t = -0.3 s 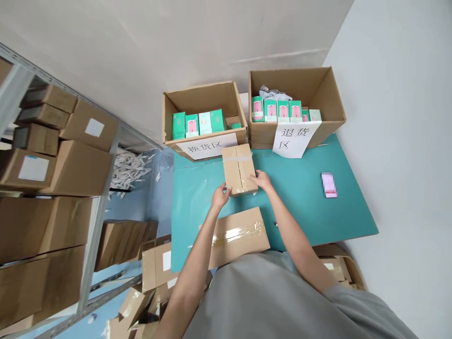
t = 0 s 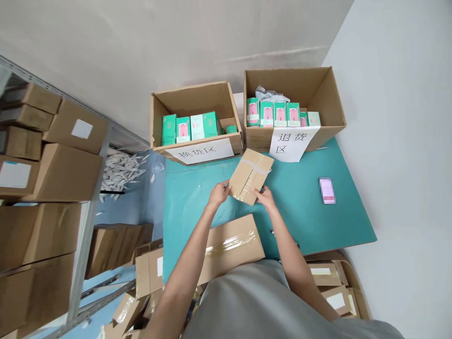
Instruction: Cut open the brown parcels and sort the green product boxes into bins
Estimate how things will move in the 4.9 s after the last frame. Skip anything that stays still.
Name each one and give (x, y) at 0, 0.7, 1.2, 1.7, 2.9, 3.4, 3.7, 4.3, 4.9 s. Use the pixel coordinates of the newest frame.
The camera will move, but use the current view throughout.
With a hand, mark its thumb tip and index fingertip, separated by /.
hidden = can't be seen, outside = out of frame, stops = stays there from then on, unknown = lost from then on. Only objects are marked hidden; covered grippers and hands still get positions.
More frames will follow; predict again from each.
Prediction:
long taped brown parcel: (230, 248) (230, 248) (230, 248) (230, 248) (230, 248) (229, 248) (233, 256) stops
brown parcel with grey tape strip: (251, 176) (260, 158) stops
yellow and black utility knife: hidden hidden (285, 240) (285, 240) (284, 237) (270, 253) (272, 266) (214, 279) (212, 280)
left hand: (229, 187)/(230, 181) (211, 218)/(205, 209) (236, 199)/(231, 187) (260, 135)/(259, 126) (202, 255)/(185, 246) (205, 264)/(201, 244) (212, 274)/(204, 252) (210, 272)/(211, 253) (209, 273)/(210, 253)
right hand: (250, 187)/(255, 186) (249, 172)/(255, 173) (291, 140)/(301, 123) (292, 138)/(297, 125) (283, 237)/(280, 228) (269, 238)/(272, 241) (269, 251)/(274, 249) (212, 273)/(215, 260) (210, 273)/(214, 261)

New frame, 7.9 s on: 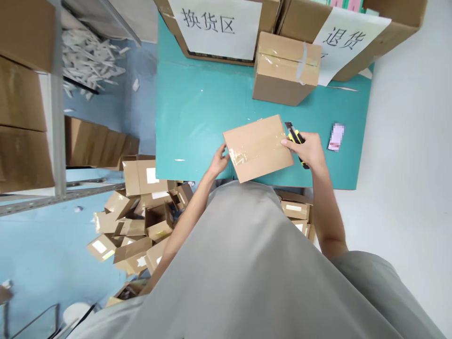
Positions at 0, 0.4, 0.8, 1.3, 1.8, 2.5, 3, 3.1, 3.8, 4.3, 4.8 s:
yellow and black utility knife: (297, 144) (305, 147) (248, 170) (241, 165) (240, 165) (240, 179) (297, 167) (293, 171) (290, 162) (290, 168) (293, 181)
left hand: (232, 148)/(231, 137) (236, 140)/(230, 131) (236, 140)/(229, 132) (235, 141)/(231, 132) (235, 141)/(231, 132) (235, 140)/(229, 131) (235, 135)/(228, 127) (240, 134)/(234, 125) (281, 154)/(285, 147) (284, 153)/(288, 147) (289, 159)/(293, 152)
right hand: (282, 142)/(289, 144) (293, 140)/(294, 144) (245, 171)/(242, 157) (234, 164)/(232, 155) (236, 163)/(232, 153) (243, 185)/(239, 173) (294, 162)/(291, 153) (292, 167)/(290, 157) (290, 159)/(288, 146) (293, 160)/(290, 149) (296, 178)/(295, 171)

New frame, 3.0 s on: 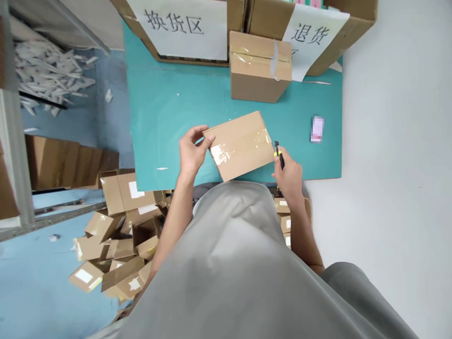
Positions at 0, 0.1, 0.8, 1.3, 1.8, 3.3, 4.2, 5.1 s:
long taped brown parcel: (239, 145) (238, 148) (237, 147) (235, 148) (248, 149) (251, 156) stops
yellow and black utility knife: (280, 160) (278, 165) (273, 156) (274, 162) (279, 175) (289, 159) (240, 159) (305, 158)
left hand: (214, 134)/(207, 128) (219, 133)/(212, 124) (264, 149)/(267, 142) (266, 148)/(270, 141) (272, 153)/(275, 146) (218, 160)/(217, 151) (225, 165)/(221, 151) (225, 165)/(222, 151)
right hand: (276, 155)/(273, 148) (276, 161)/(273, 152) (273, 152)/(270, 140) (275, 154)/(272, 144) (281, 171)/(280, 165) (286, 155)/(285, 158) (237, 160)/(233, 159) (297, 161)/(291, 159)

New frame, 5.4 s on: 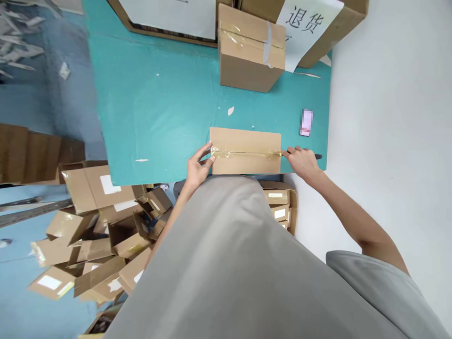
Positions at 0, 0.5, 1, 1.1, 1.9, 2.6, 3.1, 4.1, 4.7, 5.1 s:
long taped brown parcel: (246, 152) (213, 151) (198, 151) (199, 151) (187, 151) (251, 146) (250, 146) (254, 147) (246, 144) (215, 145)
yellow and black utility knife: (300, 154) (269, 155) (261, 159) (262, 159) (240, 158) (281, 129) (280, 140) (263, 192) (287, 153) (259, 156)
left hand: (216, 157)/(212, 144) (193, 148)/(181, 136) (186, 146)/(166, 135) (186, 146)/(167, 135) (153, 144)/(140, 133) (220, 151)/(217, 133) (232, 150)/(230, 138) (231, 145)/(227, 137) (212, 142)/(214, 132) (180, 127)/(171, 121)
right hand: (292, 156)/(284, 154) (260, 157)/(254, 155) (255, 161)/(248, 157) (257, 162)/(249, 158) (227, 152)/(234, 154) (269, 128)/(276, 132) (274, 140)/(272, 138) (262, 194)/(261, 187) (278, 140)/(279, 153) (251, 152)/(251, 160)

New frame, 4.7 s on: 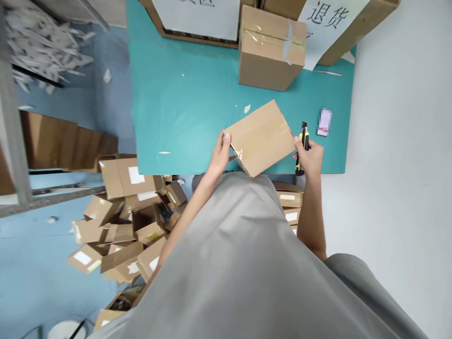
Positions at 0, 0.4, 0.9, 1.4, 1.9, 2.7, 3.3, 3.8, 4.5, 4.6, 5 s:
long taped brown parcel: (261, 138) (231, 137) (232, 136) (231, 135) (229, 135) (234, 134) (233, 137) stops
yellow and black utility knife: (302, 149) (273, 151) (272, 147) (268, 137) (266, 141) (271, 154) (270, 155) (265, 152) (264, 157) (264, 155) (268, 161)
left hand: (229, 134)/(231, 126) (201, 118)/(193, 114) (263, 138)/(264, 124) (262, 137)/(263, 123) (261, 138)/(264, 125) (261, 137)/(263, 126) (262, 138)/(264, 127) (265, 134)/(264, 125) (266, 138)/(266, 125) stops
right hand: (293, 135)/(294, 149) (266, 145)/(265, 154) (270, 145)/(265, 139) (267, 136)/(265, 134) (270, 142)/(267, 137) (273, 158)/(271, 156) (272, 158)/(271, 148) (265, 156)/(269, 143) (263, 159)/(271, 145) (263, 158)/(271, 145) (266, 160)/(269, 149)

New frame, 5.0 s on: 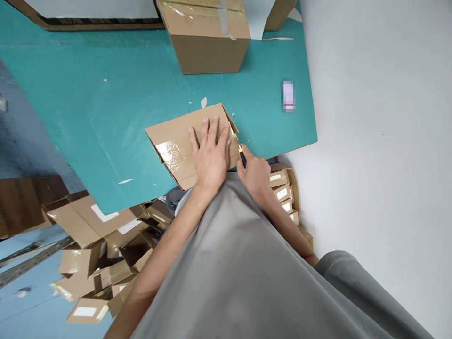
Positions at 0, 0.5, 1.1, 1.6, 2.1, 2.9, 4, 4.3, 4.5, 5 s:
long taped brown parcel: (192, 145) (195, 146) (189, 149) (167, 157) (201, 147) (207, 146) (207, 141) (207, 143) (206, 141) (203, 136)
yellow and black utility knife: (243, 158) (253, 162) (254, 144) (228, 146) (255, 138) hidden hidden hidden (250, 131) (250, 131)
left hand: (231, 138)/(229, 124) (230, 140)/(229, 124) (167, 158)/(127, 140) (107, 175)/(98, 175) (163, 159)/(164, 159) (162, 157)/(159, 154) (176, 180)/(185, 176) (176, 187)/(186, 179) (190, 181)/(187, 178) (224, 140)/(220, 121)
right hand: (241, 159)/(241, 145) (248, 151)/(241, 150) (250, 134)/(247, 136) (215, 134)/(221, 142) (249, 127)/(247, 133) (225, 125)/(224, 124) (224, 143)/(226, 123) (233, 141)/(232, 117) (247, 138)/(245, 119) (247, 135)/(243, 124)

